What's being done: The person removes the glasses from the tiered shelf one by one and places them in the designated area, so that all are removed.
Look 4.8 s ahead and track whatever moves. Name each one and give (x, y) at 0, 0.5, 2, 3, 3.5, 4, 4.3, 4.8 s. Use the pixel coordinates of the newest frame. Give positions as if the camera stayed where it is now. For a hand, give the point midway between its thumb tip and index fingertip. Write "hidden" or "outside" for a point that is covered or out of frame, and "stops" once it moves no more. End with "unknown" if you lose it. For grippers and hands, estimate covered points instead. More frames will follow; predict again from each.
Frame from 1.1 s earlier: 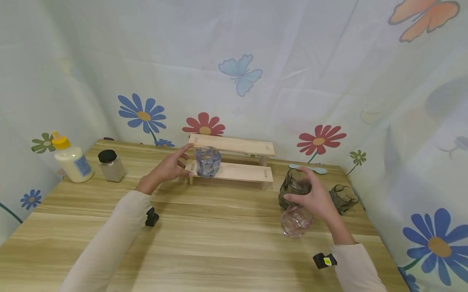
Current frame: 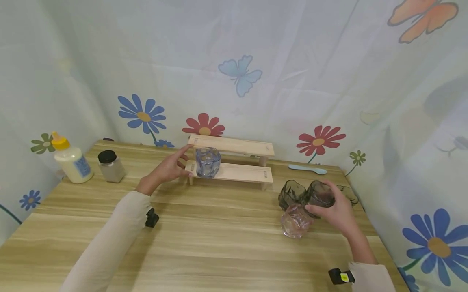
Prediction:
dark green textured glass: (320, 197) (328, 204) (325, 219) (323, 219) stops
right hand: (307, 191) (315, 196) (314, 213) (313, 214) (316, 207) (310, 195) (301, 189) (281, 178)

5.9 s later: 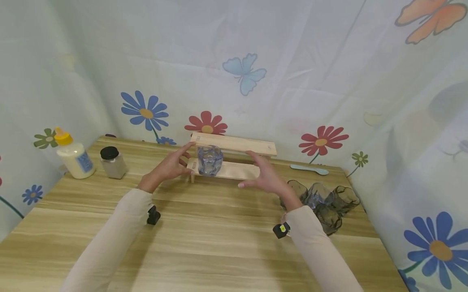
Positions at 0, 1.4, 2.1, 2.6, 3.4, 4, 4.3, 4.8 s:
blue textured glass: (211, 161) (211, 161) (210, 160) (209, 159) (209, 160) (214, 163) (219, 166) (227, 167)
right hand: (237, 167) (211, 158) (203, 156) (201, 155) (201, 157) (206, 160) (210, 161) (218, 162)

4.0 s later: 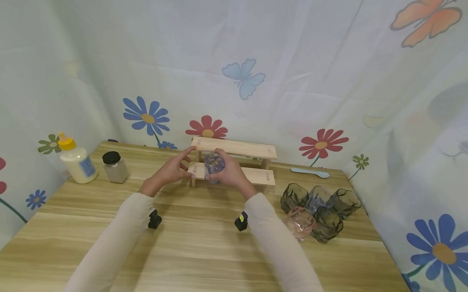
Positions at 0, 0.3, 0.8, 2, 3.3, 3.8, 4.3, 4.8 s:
blue textured glass: (215, 166) (219, 169) (227, 170) (253, 178) (293, 192) (314, 197) (334, 201) (355, 209)
right hand: (206, 163) (211, 165) (218, 166) (243, 173) (283, 185) (302, 189) (322, 194) (342, 200)

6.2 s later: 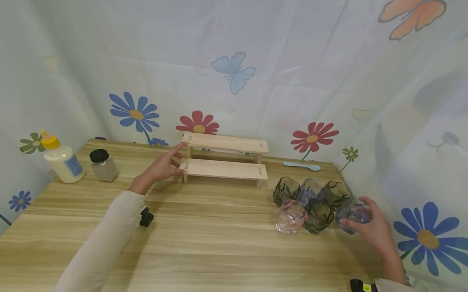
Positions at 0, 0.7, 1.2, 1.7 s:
blue textured glass: (354, 215) (347, 216) (343, 216) hidden
right hand: (343, 206) (336, 210) (332, 210) unknown

